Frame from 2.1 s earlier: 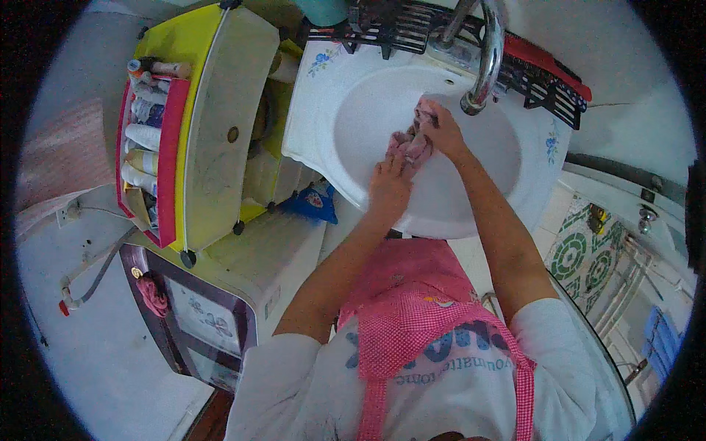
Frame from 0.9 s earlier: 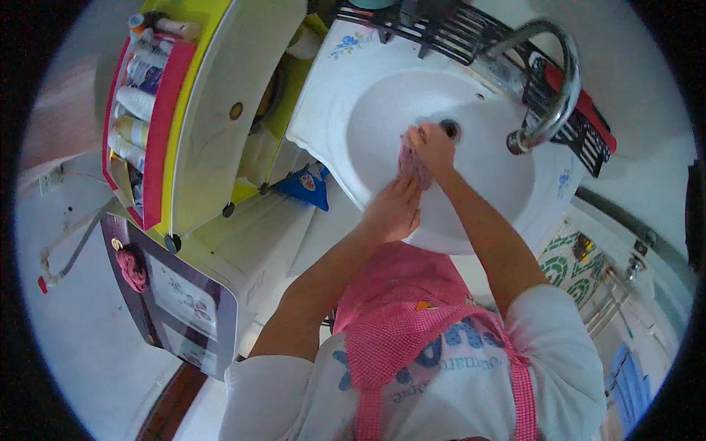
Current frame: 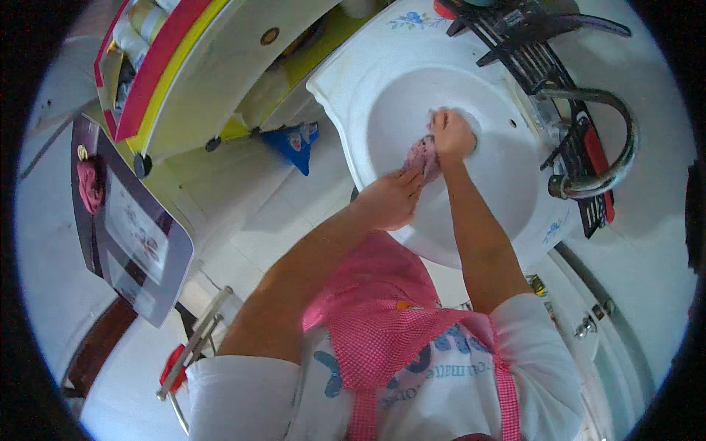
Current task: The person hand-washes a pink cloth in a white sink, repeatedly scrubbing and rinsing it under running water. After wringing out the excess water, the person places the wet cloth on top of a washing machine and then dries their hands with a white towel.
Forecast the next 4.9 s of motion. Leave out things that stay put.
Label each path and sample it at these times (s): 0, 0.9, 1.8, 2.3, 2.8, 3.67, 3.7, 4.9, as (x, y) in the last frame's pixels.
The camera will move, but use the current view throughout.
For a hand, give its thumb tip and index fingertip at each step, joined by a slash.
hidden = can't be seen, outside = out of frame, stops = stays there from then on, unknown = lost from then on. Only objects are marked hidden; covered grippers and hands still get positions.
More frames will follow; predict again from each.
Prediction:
pale pink wet cloth: (424, 154) (422, 149) (445, 160) (446, 187) (452, 161) (415, 146) (414, 144) (404, 174)
left hand: (410, 210)/(416, 188) (413, 208)/(415, 189) (449, 190)/(451, 195) (423, 138)/(427, 135) (438, 169)/(446, 158) (409, 203)/(418, 186) (409, 204)/(418, 187) (404, 210)/(415, 194)
right hand: (440, 112)/(444, 120) (437, 117)/(443, 126) (484, 168)/(477, 177) (488, 224)/(475, 231) (486, 134)/(466, 126) (419, 126)/(430, 114) (420, 127)/(431, 114) (407, 174)/(411, 176)

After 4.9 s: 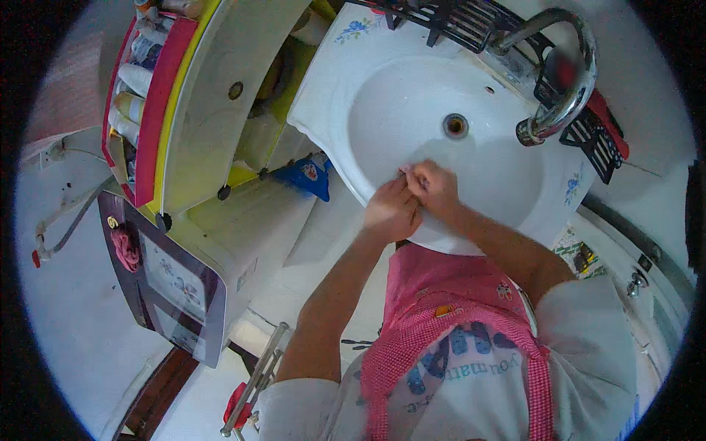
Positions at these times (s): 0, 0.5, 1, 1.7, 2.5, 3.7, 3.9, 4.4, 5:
pale pink wet cloth: (406, 175) (406, 170) (405, 170) (415, 158) (430, 132) (428, 142) (426, 142) (430, 142) (426, 154)
left hand: (415, 210)/(421, 193) (414, 210)/(420, 192) (416, 209)/(421, 192) (416, 210)/(424, 189) (431, 181)/(431, 165) (424, 188)/(420, 176) (425, 190)/(419, 176) (424, 190)/(417, 174) (430, 181)/(428, 168)
right hand: (409, 175)/(414, 175) (406, 162)/(416, 163) (404, 158)/(416, 161) (409, 116)/(416, 119) (471, 110)/(459, 110) outside outside outside (405, 87)/(398, 107)

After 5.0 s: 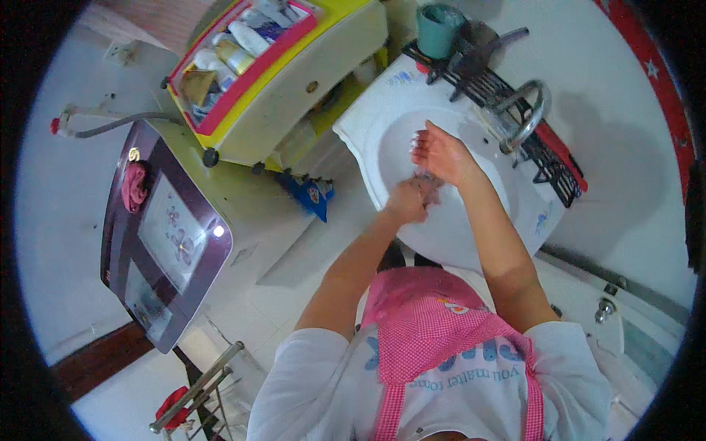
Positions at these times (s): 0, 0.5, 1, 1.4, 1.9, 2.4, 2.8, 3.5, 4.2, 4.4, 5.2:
pale pink wet cloth: (427, 185) (433, 168) (428, 184) (416, 187) (417, 183) (424, 160) (419, 183) (416, 198) (416, 195) (414, 198) (448, 181)
left hand: (426, 208)/(426, 197) (418, 223)/(424, 208) (419, 224)/(424, 209) (416, 226)/(421, 213) (414, 230)/(421, 215) (431, 192)/(431, 184) (415, 222)/(419, 212) (413, 228)/(416, 218) (414, 230)/(415, 222) (414, 231)/(416, 221) (434, 189)/(437, 193)
right hand: (428, 122)/(420, 135) (422, 195)/(419, 181) (435, 171)/(443, 162) (416, 172)/(424, 169) (413, 162)/(421, 159) (423, 154)/(433, 142) (424, 158)/(429, 148) (416, 180)/(419, 177) (419, 159)/(424, 162) (416, 169)/(422, 176) (467, 149)/(453, 160)

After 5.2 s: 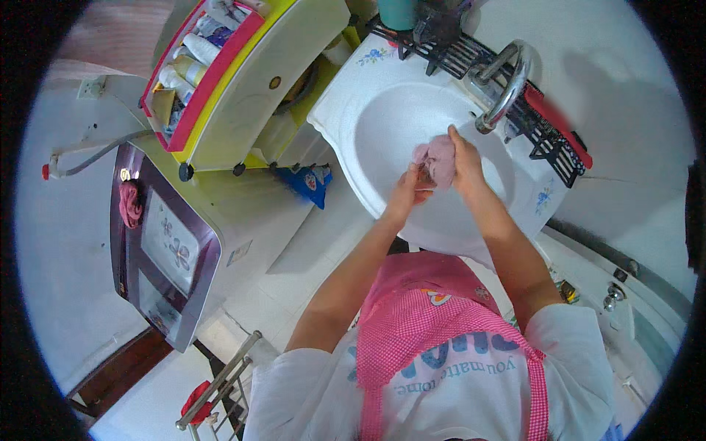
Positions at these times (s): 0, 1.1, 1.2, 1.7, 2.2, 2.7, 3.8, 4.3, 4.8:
pale pink wet cloth: (436, 162) (411, 190) (414, 182) (414, 180) (414, 181) (414, 179) (418, 171) (403, 169) (409, 178)
left hand: (420, 172)/(426, 174) (408, 220)/(415, 203) (410, 218)/(415, 202) (410, 222)/(417, 205) (410, 218)/(414, 204) (409, 221)/(416, 205) (408, 190)/(403, 176) (415, 218)/(417, 202) (413, 220)/(418, 205)
right hand: (452, 126)/(439, 139) (414, 168)/(421, 167) (414, 147)/(421, 147) (414, 136)/(421, 140) (415, 139)/(422, 145) (413, 134)/(420, 142) (432, 162)/(433, 158) (407, 158)/(413, 153) (406, 143)/(415, 142)

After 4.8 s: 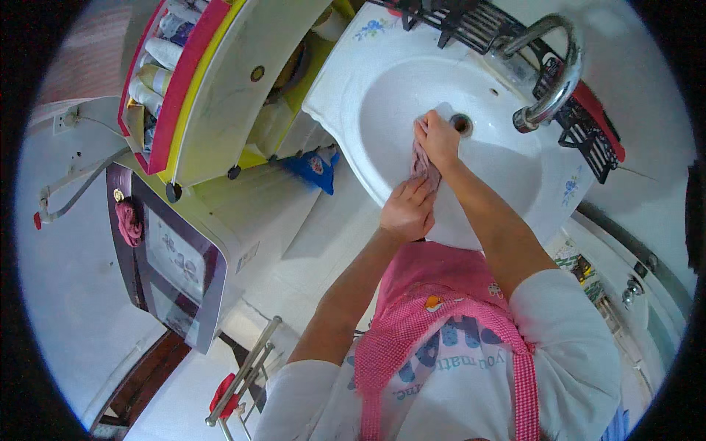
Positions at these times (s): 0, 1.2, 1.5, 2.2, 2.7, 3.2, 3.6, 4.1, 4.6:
pale pink wet cloth: (424, 163) (452, 156) (423, 159) (421, 173) (422, 171) (420, 168) (425, 163) (424, 160) (450, 173)
left hand: (431, 212)/(435, 196) (429, 172)/(426, 161) (431, 204)/(432, 180) (430, 212)/(432, 196) (429, 212)/(433, 195) (429, 214)/(432, 196) (428, 217)/(430, 202) (426, 215)/(430, 198) (421, 178)/(421, 173)
right hand: (416, 123)/(427, 122) (468, 103)/(464, 117) (428, 131)/(435, 127) (420, 140)/(428, 143) (423, 137)/(428, 147) (420, 133)/(428, 142) (423, 118)/(430, 127) (422, 109)/(429, 116) (465, 180)/(467, 165)

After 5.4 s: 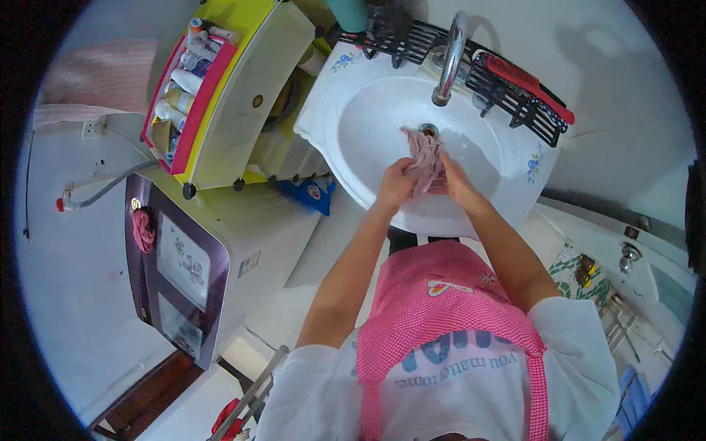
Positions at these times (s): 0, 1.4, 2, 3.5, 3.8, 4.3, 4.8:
pale pink wet cloth: (425, 159) (389, 173) (398, 170) (397, 166) (401, 159) (403, 155) (400, 171)
left hand: (416, 174)/(416, 165) (399, 208)/(401, 194) (400, 211)/(403, 195) (399, 210)/(400, 196) (398, 199)/(397, 183) (403, 202)/(404, 188) (403, 207)/(404, 197)
right hand: (440, 152)/(426, 167) (393, 163)/(401, 166) (391, 133)/(399, 138) (395, 120)/(403, 127) (405, 139)/(410, 134) (407, 130)/(409, 121) (395, 145)/(404, 148)

